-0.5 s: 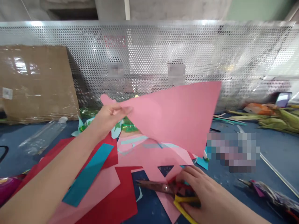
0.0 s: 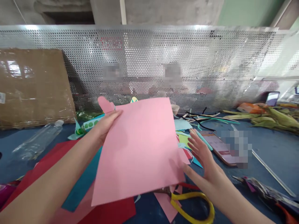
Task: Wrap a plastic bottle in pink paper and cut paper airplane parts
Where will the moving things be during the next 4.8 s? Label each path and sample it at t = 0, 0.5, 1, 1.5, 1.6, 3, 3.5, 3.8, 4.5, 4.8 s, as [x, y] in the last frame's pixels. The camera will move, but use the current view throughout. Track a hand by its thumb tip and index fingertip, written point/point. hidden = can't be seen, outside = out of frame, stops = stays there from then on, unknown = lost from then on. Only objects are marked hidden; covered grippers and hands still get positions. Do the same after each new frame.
large pink paper sheet: [140, 149] [153, 173] [153, 176] [155, 186] [155, 186] [155, 186] [155, 186] [155, 186] [155, 186] [157, 195]
green plastic bottle: [133, 128] [133, 128] [133, 128] [136, 126] [138, 126] [147, 143] [150, 144] [153, 148] [153, 155] [153, 160]
left hand: [125, 111]/[128, 114] [136, 134]/[138, 130] [133, 128]/[134, 128] [132, 134]/[132, 121] [133, 135]/[133, 123] [145, 145]/[146, 138] [144, 154]/[146, 139] [143, 162]/[147, 144] [144, 165]/[146, 147] [144, 168]/[146, 151]
right hand: [182, 161]/[190, 137] [178, 157]/[180, 143] [181, 170]/[171, 155] [184, 168]/[173, 155] [184, 169]/[173, 154] [158, 134]/[161, 136] [161, 145]/[167, 144] [163, 153]/[169, 143] [167, 165]/[170, 150] [170, 169]/[167, 152]

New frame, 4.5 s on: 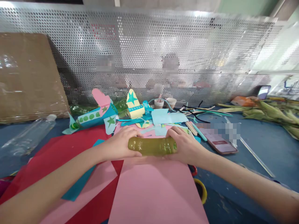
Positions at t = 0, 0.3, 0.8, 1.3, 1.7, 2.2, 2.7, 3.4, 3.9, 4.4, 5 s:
large pink paper sheet: [156, 184] [156, 182] [156, 184] [158, 182] [161, 184] [160, 185] [161, 184] [161, 178] [159, 179] [159, 180] [161, 178]
green plastic bottle: [150, 146] [151, 151] [156, 159] [157, 169] [160, 175] [157, 172] [155, 171] [154, 169] [154, 169] [154, 170] [151, 169]
left hand: [141, 157]/[143, 139] [142, 159]/[143, 143] [141, 165]/[146, 153] [134, 179]/[145, 168] [132, 180]/[142, 176] [134, 184]/[145, 147] [118, 182]/[142, 145] [118, 170]/[135, 151] [114, 167]/[130, 149] [119, 169]/[134, 145] [134, 174]/[143, 150]
right hand: [164, 156]/[167, 142] [167, 159]/[164, 144] [166, 142]/[163, 136] [167, 160]/[166, 153] [166, 166]/[166, 151] [165, 164]/[166, 151] [167, 165]/[167, 151] [168, 166]/[167, 156] [165, 166]/[167, 157] [165, 164]/[168, 160] [163, 170]/[163, 152]

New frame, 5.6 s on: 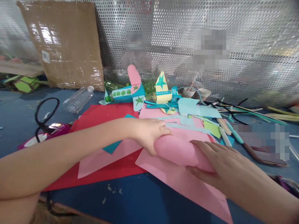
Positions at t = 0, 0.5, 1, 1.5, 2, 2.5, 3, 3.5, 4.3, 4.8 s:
large pink paper sheet: [180, 159] [183, 158] [180, 165] [177, 166] [177, 164] [178, 170] [197, 133] [186, 103] [186, 109] [189, 114]
green plastic bottle: hidden hidden hidden hidden hidden hidden [172, 136] [175, 117] [177, 125] [180, 130]
left hand: [155, 158]/[171, 137] [155, 155]/[170, 136] [155, 163]/[170, 144] [154, 162]/[170, 147] [159, 167]/[173, 147] [153, 173]/[173, 148] [163, 150]/[176, 128] [183, 111]/[179, 115] [191, 124]/[189, 119] [200, 117]/[189, 122]
right hand: [191, 164]/[192, 155] [196, 167]/[189, 144] [197, 178]/[191, 158] [190, 180]/[190, 153] [199, 178]/[186, 153] [195, 187]/[186, 160] [253, 109]/[217, 116] [191, 121]/[188, 117] [185, 124]/[187, 108] [188, 120]/[181, 118]

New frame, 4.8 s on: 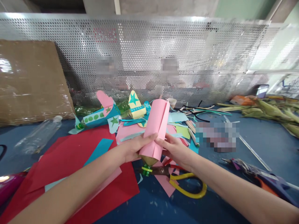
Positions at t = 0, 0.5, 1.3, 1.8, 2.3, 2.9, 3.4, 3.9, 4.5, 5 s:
large pink paper sheet: [156, 129] [170, 120] [179, 118] [183, 118] [176, 119] [167, 117] [165, 124] [166, 127] [172, 127] [174, 127]
green plastic bottle: [152, 146] [161, 133] [168, 129] [170, 130] [162, 142] [151, 131] [146, 136] [147, 142] [148, 148] [147, 151]
left hand: [161, 133]/[161, 135] [168, 146]/[161, 133] [162, 151]/[159, 147] [160, 152]/[156, 150] [167, 129]/[165, 129] [152, 124]/[151, 128] [150, 125]/[150, 132] [155, 137]/[154, 142] [156, 140]/[155, 146] [156, 156]/[165, 143]
right hand: [155, 136]/[152, 134] [164, 127]/[162, 127] [171, 121]/[169, 121] [173, 120]/[171, 120] [164, 130]/[158, 127] [181, 121]/[182, 101] [180, 141]/[171, 137] [169, 140]/[163, 144] [156, 139]/[163, 139] [155, 145]/[151, 128]

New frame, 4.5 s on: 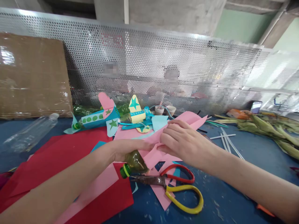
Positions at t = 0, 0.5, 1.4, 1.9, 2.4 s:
large pink paper sheet: [173, 136] [175, 136] [170, 144] [165, 133] [159, 130]
green plastic bottle: [147, 156] [146, 158] [145, 157] [147, 147] [144, 144]
left hand: [156, 148]/[155, 153] [157, 165]/[165, 152] [156, 177]/[152, 134] [153, 154]/[159, 147] [150, 150]/[153, 139]
right hand: [157, 147]/[164, 147] [155, 154]/[152, 135] [152, 164]/[149, 144] [177, 114]/[180, 103] [179, 108]/[180, 115]

